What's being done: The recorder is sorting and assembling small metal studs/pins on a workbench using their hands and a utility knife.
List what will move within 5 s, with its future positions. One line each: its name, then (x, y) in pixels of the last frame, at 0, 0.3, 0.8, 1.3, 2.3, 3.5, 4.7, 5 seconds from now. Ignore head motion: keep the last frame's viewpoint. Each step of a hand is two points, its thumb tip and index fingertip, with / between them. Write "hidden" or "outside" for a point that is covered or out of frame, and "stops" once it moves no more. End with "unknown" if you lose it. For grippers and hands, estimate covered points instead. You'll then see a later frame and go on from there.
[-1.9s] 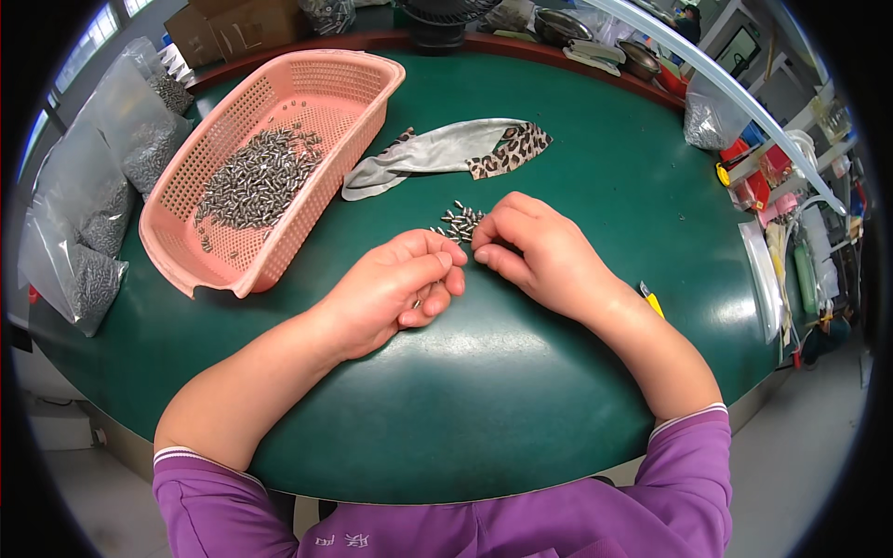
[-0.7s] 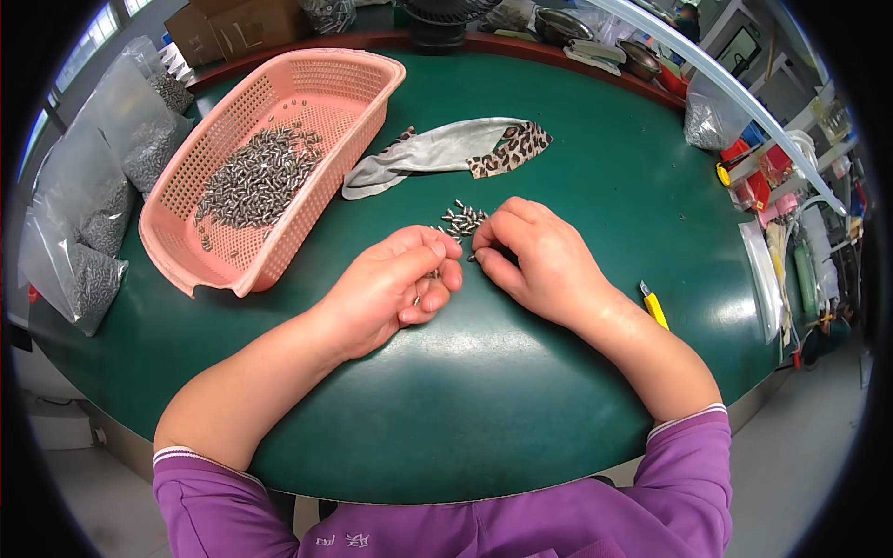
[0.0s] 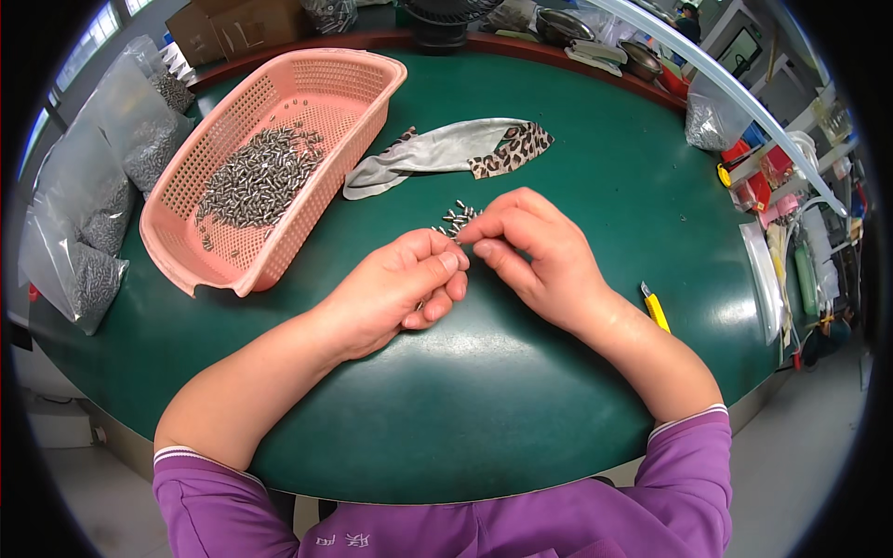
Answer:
handful of small metal studs: (431, 279) (432, 277) (430, 272) (420, 301) (430, 282) (433, 273) (434, 271) (427, 257)
left hand: (456, 253)/(460, 265) (438, 238)/(456, 259) (435, 235)/(455, 256) (455, 252)/(459, 263) (447, 243)/(457, 259) (437, 237)/(461, 260) (443, 240)/(460, 260) (458, 257)/(466, 254)
right hand: (478, 256)/(473, 243) (490, 242)/(481, 225) (486, 252)/(485, 239) (479, 251)/(477, 239) (497, 249)/(496, 239) (497, 239)/(493, 226) (502, 228)/(497, 214) (478, 247)/(476, 241)

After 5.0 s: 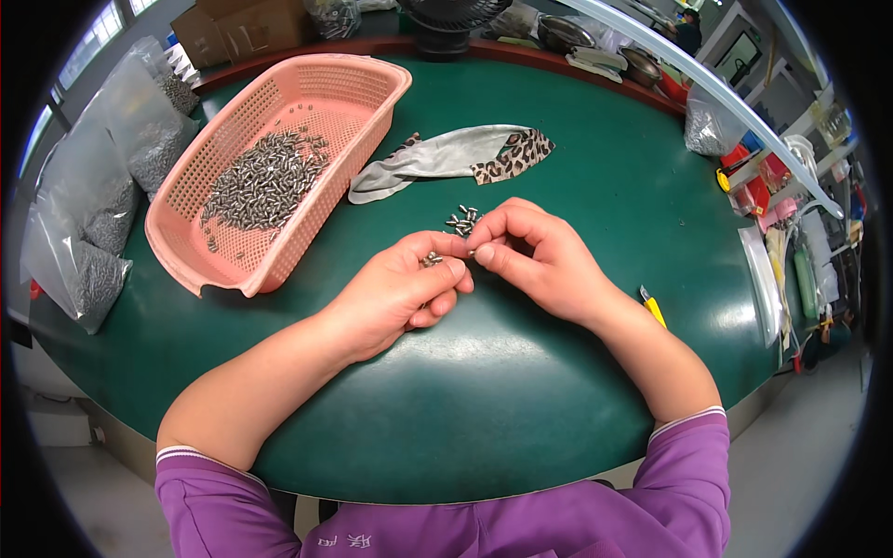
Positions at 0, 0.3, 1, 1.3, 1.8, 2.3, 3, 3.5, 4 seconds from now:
handful of small metal studs: (431, 261) (430, 262) (425, 296) (427, 276) (426, 300) (425, 304) (438, 279) (433, 260) (439, 284)
left hand: (462, 260)/(469, 257) (461, 259)/(466, 257) (454, 254)/(458, 260) (454, 261)/(456, 256) (455, 256)/(461, 262) (457, 256)/(465, 271) (445, 242)/(467, 266) (459, 255)/(465, 259) (455, 250)/(463, 263)
right hand: (481, 251)/(479, 245) (474, 264)/(465, 251) (505, 218)/(500, 202) (506, 227)/(497, 211) (484, 251)/(495, 238) (490, 245)/(487, 224) (503, 238)/(498, 225) (488, 241)/(486, 234) (510, 222)/(498, 206)

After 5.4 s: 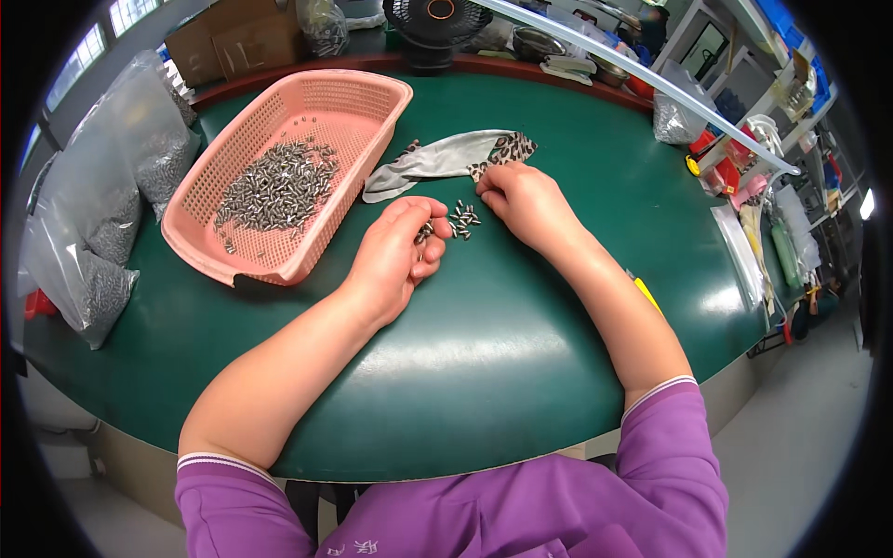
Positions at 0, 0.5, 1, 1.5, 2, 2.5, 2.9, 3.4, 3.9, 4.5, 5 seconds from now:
handful of small metal studs: (423, 233) (431, 253) (425, 241) (421, 241) (422, 248) (429, 245) (420, 234) stops
left hand: (428, 204)/(438, 209) (442, 214)/(450, 231) (427, 209)/(445, 228) (422, 209)/(441, 224) (445, 217)/(447, 230) (430, 212)/(446, 225) (414, 200)/(439, 218) (443, 222)/(448, 220) (441, 220)/(449, 219) (410, 194)/(434, 213) (413, 195)/(435, 216)
right hand: (489, 196)/(488, 188) (461, 226)/(459, 202) (477, 232)/(476, 222) (478, 245)/(479, 236) (463, 226)/(462, 215) (476, 205)/(472, 197) (472, 233)/(470, 227) (461, 221)/(458, 212) (456, 222)/(456, 215) (466, 233)/(461, 224) (464, 235)/(468, 225)

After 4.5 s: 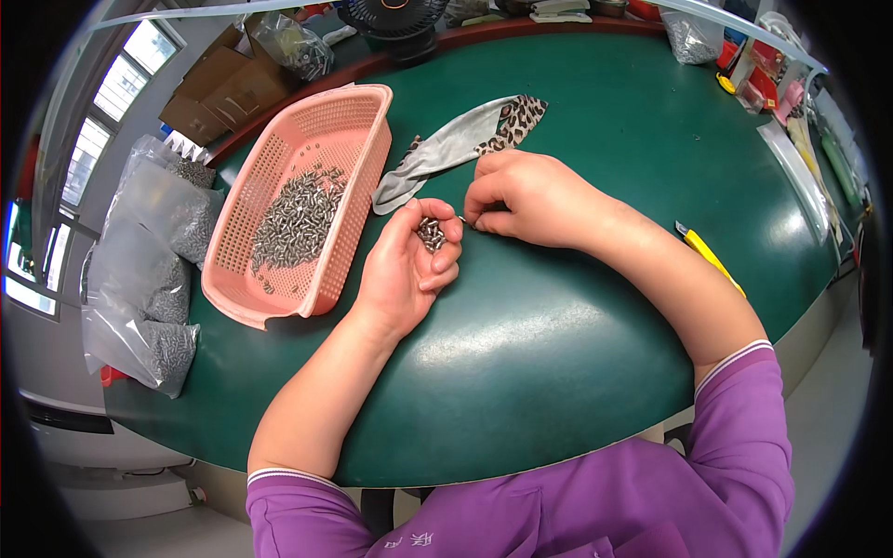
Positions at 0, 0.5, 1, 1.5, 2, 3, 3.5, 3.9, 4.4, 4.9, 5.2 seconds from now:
handful of small metal studs: (430, 233) (432, 236) (431, 236) (432, 239) (441, 245) (427, 232) (443, 243) (437, 236) (431, 233) (445, 244) (442, 243)
left hand: (414, 200)/(444, 212) (417, 200)/(446, 214) (416, 200)/(445, 214) (424, 208)/(440, 214) (443, 211)/(454, 217) (417, 204)/(430, 208) (437, 208)/(452, 216) (428, 205)/(450, 213) (418, 202)/(446, 208) (443, 211)/(456, 213) (441, 208)/(455, 215)
right hand: (487, 222)/(480, 213) (486, 224)/(487, 213) (487, 233)/(481, 224) (472, 215)/(470, 206) (464, 205)/(459, 192) (475, 225)/(469, 214) (456, 207)/(449, 202) (470, 183)/(460, 177) (481, 215)/(474, 206) (456, 200)/(455, 199) (456, 198)/(446, 196)

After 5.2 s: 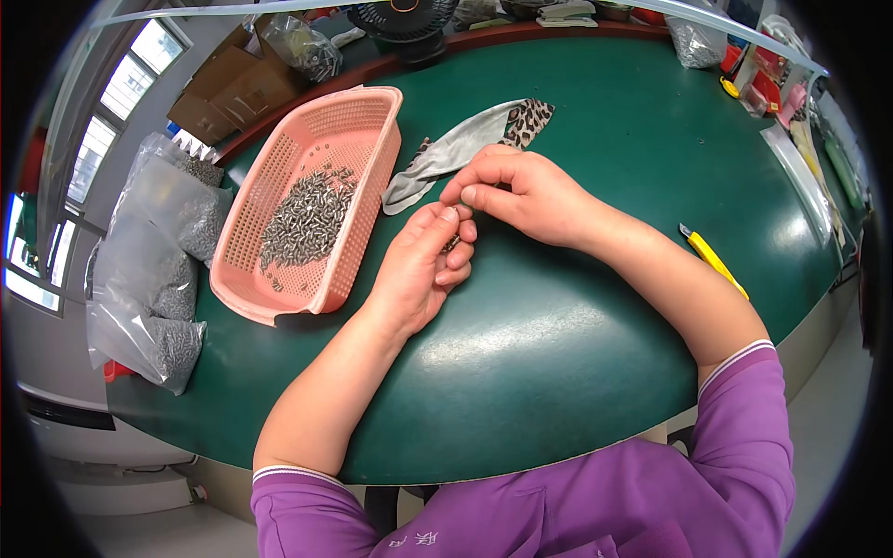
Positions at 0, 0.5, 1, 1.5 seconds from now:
left hand: (450, 208)/(463, 215) (431, 208)/(458, 214) (437, 208)/(458, 211) (441, 206)/(463, 214)
right hand: (464, 199)/(455, 196) (482, 225)/(473, 213) (468, 200)/(473, 190) (473, 193)/(470, 186)

